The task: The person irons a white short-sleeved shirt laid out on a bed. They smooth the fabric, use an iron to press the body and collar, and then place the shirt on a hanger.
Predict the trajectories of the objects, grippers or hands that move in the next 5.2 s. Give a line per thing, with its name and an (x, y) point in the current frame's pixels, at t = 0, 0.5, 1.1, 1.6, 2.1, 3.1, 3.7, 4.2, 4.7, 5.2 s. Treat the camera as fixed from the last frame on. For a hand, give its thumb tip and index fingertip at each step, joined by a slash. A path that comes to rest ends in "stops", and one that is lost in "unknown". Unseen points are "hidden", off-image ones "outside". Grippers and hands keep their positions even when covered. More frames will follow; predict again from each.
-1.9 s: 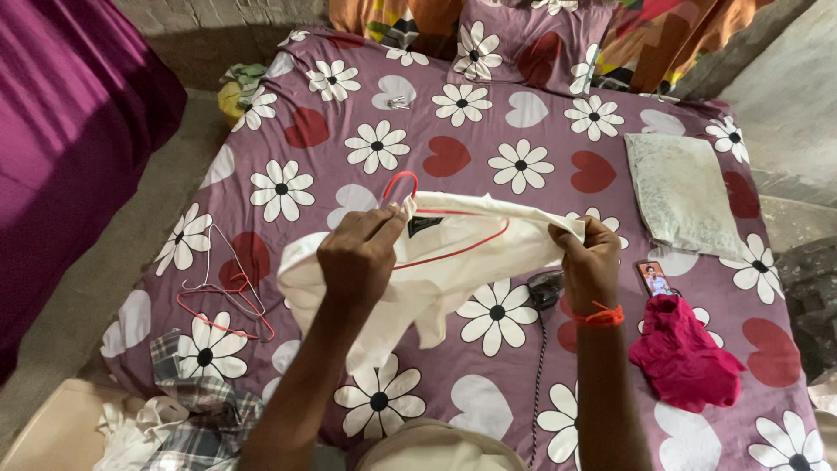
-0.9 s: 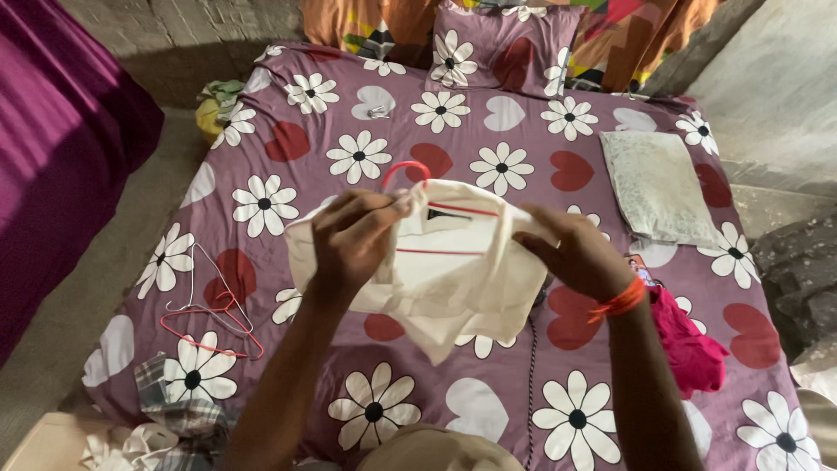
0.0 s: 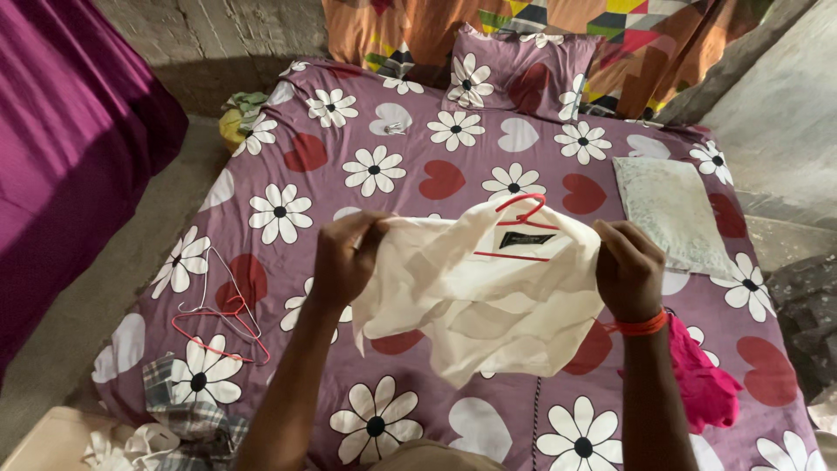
white short-sleeved shirt: (477, 288) (481, 285) (490, 288) (480, 290) (493, 302) (492, 233) (509, 233) (501, 254) (463, 270) (465, 278)
red plastic hanger: (513, 229) (507, 238) (504, 228) (502, 249) (514, 242) (492, 164) (526, 167) (511, 188) (476, 209) (484, 206)
left hand: (391, 218)/(394, 209) (425, 237)/(430, 226) (435, 233)/(435, 223) (428, 216)/(431, 215) (445, 230)/(429, 223) (415, 193)/(414, 202) (436, 199)/(438, 207) (430, 226)/(439, 240) (412, 252)/(444, 250) (419, 257)/(449, 251)
right hand: (606, 236)/(596, 222) (594, 247)/(587, 233) (554, 252)/(555, 240) (574, 238)/(575, 244) (584, 224)/(581, 231) (526, 260)/(536, 264) (494, 265)/(519, 252) (516, 270)/(532, 260) (504, 284)/(512, 276) (495, 289)/(508, 273)

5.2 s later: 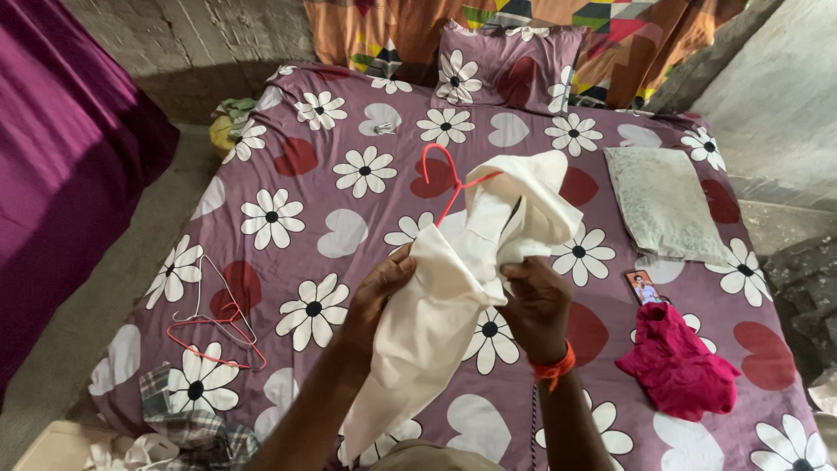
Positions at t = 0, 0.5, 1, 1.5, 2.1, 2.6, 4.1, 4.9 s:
white short-sleeved shirt: (455, 277) (458, 267) (456, 267) (457, 268) (464, 263) (471, 264) (477, 282) (450, 272)
red plastic hanger: (468, 205) (465, 195) (466, 190) (467, 190) (472, 191) (479, 195) (501, 202) (505, 209)
left hand: (406, 258)/(437, 251) (401, 244)/(434, 234) (403, 237)/(435, 230) (400, 234)/(431, 230) (404, 233)/(435, 234) (414, 238)/(453, 241) (444, 265)/(471, 259) (421, 265)/(427, 274)
right hand: (487, 287)/(498, 270) (491, 287)/(499, 265) (503, 292)/(523, 278) (501, 290)/(515, 288) (485, 291)/(490, 278) (493, 298)/(499, 286) (504, 295)/(518, 286) (586, 238)/(617, 197)

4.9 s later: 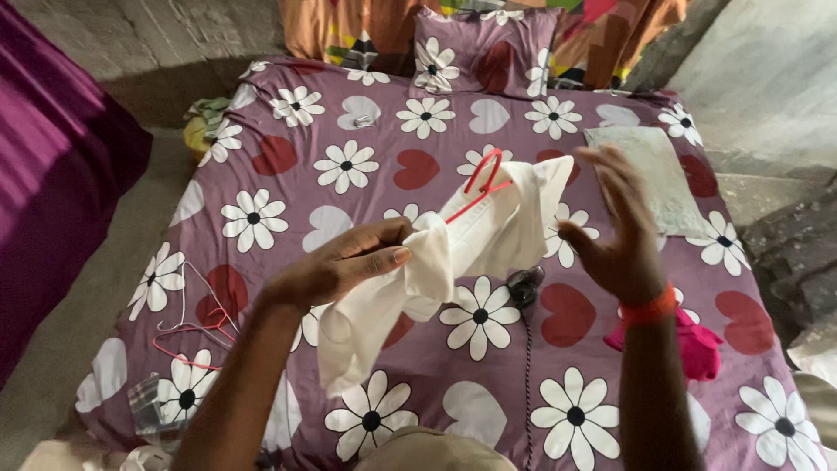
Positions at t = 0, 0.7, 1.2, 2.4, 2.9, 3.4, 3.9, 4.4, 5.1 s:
white short-sleeved shirt: (432, 262) (470, 274) (450, 251) (467, 278) (472, 271) (458, 247) (450, 255) (455, 257) (451, 249)
red plastic hanger: (484, 196) (471, 205) (489, 194) (470, 214) (488, 206) (465, 183) (452, 174) (473, 185) (433, 183)
left hand: (402, 257)/(409, 265) (386, 208)/(385, 188) (379, 177)/(387, 166) (458, 211)/(446, 189) (430, 205)/(426, 197) (394, 179)/(398, 168) (375, 180)/(385, 163) (411, 192)/(412, 173) (395, 188)/(398, 167)
right hand: (565, 222)/(594, 179) (553, 213)/(559, 206) (547, 227)/(560, 199) (538, 221)/(534, 217) (561, 216)/(564, 206) (591, 226)/(603, 215) (582, 206)/(574, 184) (569, 186)/(572, 168) (527, 180)/(530, 177)

